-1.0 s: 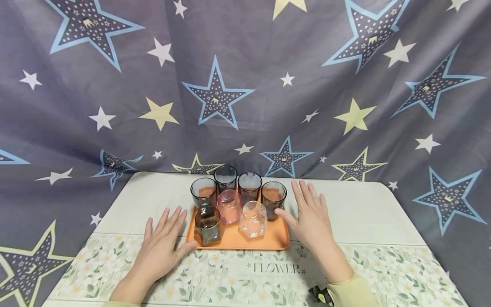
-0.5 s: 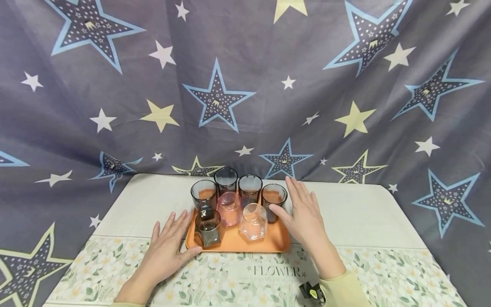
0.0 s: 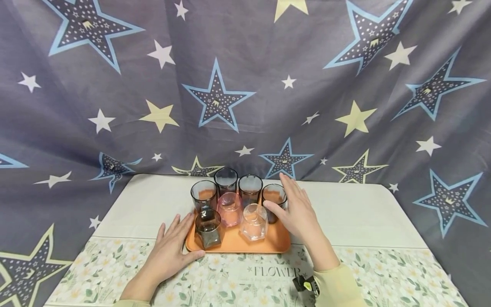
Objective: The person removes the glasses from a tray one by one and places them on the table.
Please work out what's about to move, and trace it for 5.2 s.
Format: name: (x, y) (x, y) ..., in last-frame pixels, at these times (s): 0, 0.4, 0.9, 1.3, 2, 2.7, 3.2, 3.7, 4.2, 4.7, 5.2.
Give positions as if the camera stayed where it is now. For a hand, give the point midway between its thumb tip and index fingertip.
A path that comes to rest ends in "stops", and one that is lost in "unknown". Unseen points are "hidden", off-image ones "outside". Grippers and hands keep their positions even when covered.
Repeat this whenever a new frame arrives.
tall blue-grey glass: (274, 201) (274, 201) (274, 201) (274, 201) (274, 202) (275, 203) (280, 200) (295, 195) (300, 193) (300, 196) (299, 197)
right hand: (268, 186) (266, 187) (267, 189) (269, 190) (268, 194) (268, 195) (274, 191) (289, 185) (295, 184) stops

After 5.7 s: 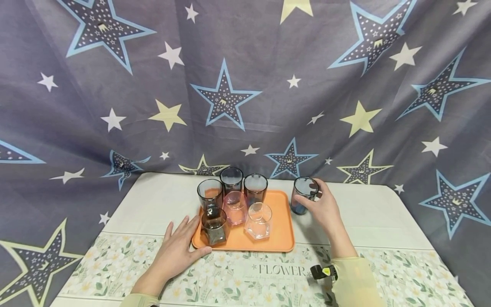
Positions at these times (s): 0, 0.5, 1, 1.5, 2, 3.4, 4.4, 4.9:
tall blue-grey glass: (255, 189) (255, 189) (255, 189) (255, 189) (255, 189) (255, 189) (261, 182) (269, 174)
right hand: (299, 186) (301, 181) (282, 175) (257, 174) (249, 180) (250, 182) (256, 174) (264, 168)

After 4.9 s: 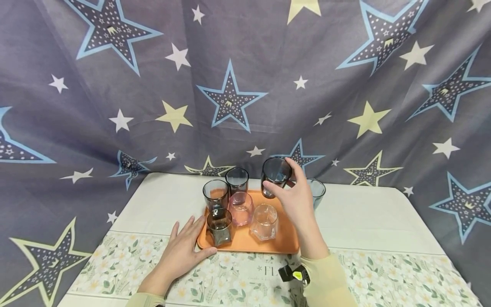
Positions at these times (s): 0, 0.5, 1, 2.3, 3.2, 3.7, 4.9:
tall blue-grey glass: (275, 176) (294, 179) (320, 187) (342, 192) (338, 197) (336, 199) (334, 199)
right hand: (270, 169) (289, 170) (315, 178) (338, 180) (336, 186) stops

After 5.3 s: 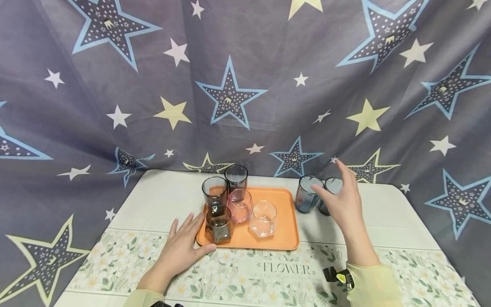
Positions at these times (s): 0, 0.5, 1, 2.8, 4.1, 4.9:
tall blue-grey glass: (236, 178) (236, 178) (236, 178) (236, 180) (250, 167) (269, 175)
right hand: (319, 172) (276, 166) (246, 169) (229, 174) (244, 158) (262, 166)

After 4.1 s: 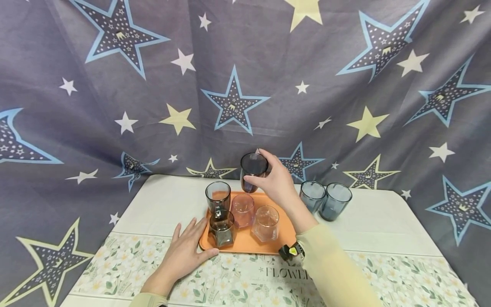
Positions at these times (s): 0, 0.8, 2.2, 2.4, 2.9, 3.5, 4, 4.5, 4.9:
tall blue-grey glass: (253, 171) (271, 179) (307, 196) (312, 197) (325, 198) (342, 200) (356, 202) (367, 203) (367, 202)
right hand: (247, 163) (265, 170) (301, 185) (306, 185) (319, 185) (334, 185) (349, 186) (363, 186) (364, 187)

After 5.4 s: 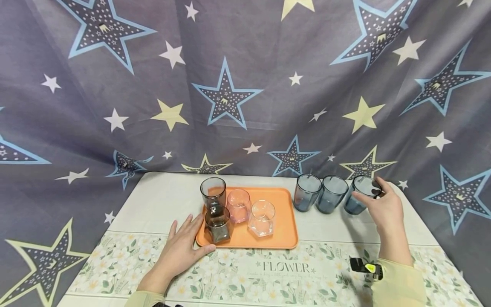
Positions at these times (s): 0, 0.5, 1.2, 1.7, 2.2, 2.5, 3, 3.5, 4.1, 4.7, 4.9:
right hand: (360, 183) (356, 184) (355, 184) (356, 183) (345, 172) (322, 166) (271, 166) (232, 176) (212, 181) (208, 185) (208, 186)

